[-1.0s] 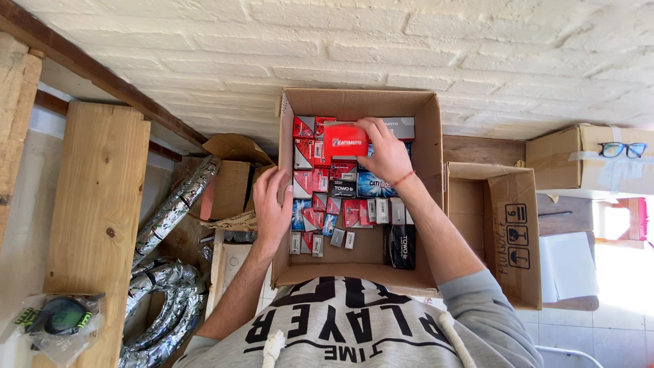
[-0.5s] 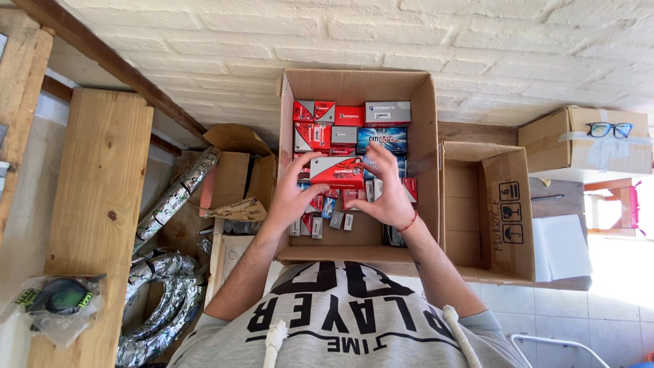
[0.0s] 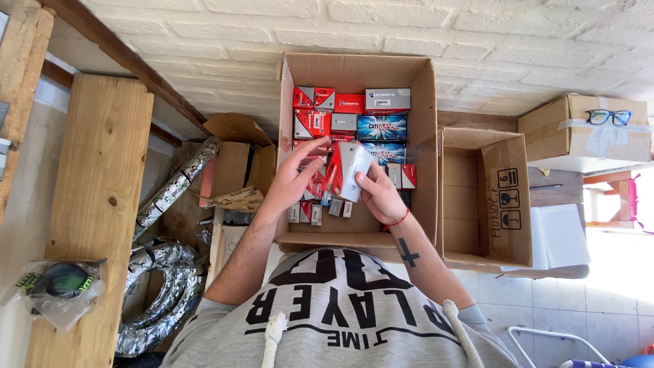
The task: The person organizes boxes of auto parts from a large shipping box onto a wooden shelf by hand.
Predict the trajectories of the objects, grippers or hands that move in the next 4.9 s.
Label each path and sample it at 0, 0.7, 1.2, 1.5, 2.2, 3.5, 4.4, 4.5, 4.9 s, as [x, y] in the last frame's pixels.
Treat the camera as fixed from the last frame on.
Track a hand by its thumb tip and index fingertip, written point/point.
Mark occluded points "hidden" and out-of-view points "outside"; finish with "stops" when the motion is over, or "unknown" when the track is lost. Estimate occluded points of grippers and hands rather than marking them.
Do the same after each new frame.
small red and gray parts box: [346, 170] [340, 171] [343, 170] [342, 167] [345, 160] [341, 149] [350, 149] [350, 149] [354, 160]
black rubber-banded cable part: hidden hidden hidden hidden [344, 161] [340, 152] [347, 152] [346, 152] [333, 143]
left hand: [324, 162]/[328, 138] [314, 166]/[322, 151] [325, 174]/[329, 155] [329, 175]/[333, 152] [335, 179]/[333, 144] [307, 137]/[306, 120] [330, 150]/[332, 149] [330, 151]/[332, 149] [313, 141]/[319, 137]
right hand: [357, 173]/[355, 151] [349, 179]/[354, 157] [351, 183]/[363, 154] [351, 180]/[364, 150] [354, 177]/[371, 132] [362, 165]/[361, 140] [363, 164]/[361, 138] [362, 164]/[361, 138] [364, 164]/[363, 145]

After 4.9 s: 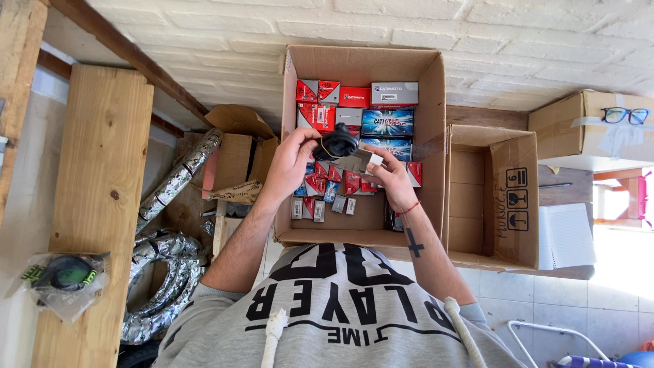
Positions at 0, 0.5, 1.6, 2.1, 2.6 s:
small red and gray parts box: [357, 162] [358, 164] [351, 158] [349, 168] [339, 183]
black rubber-banded cable part: [335, 145] [323, 137] [346, 161] [347, 173] [340, 186]
left hand: [315, 143]/[321, 139] [313, 155]/[323, 144] [335, 159]/[337, 153] [344, 184]/[334, 163] [313, 193]/[286, 165]
right hand: [367, 166]/[367, 146] [374, 166]/[375, 153] [363, 171]/[361, 147] [369, 181]/[364, 153] [366, 190]/[356, 165]

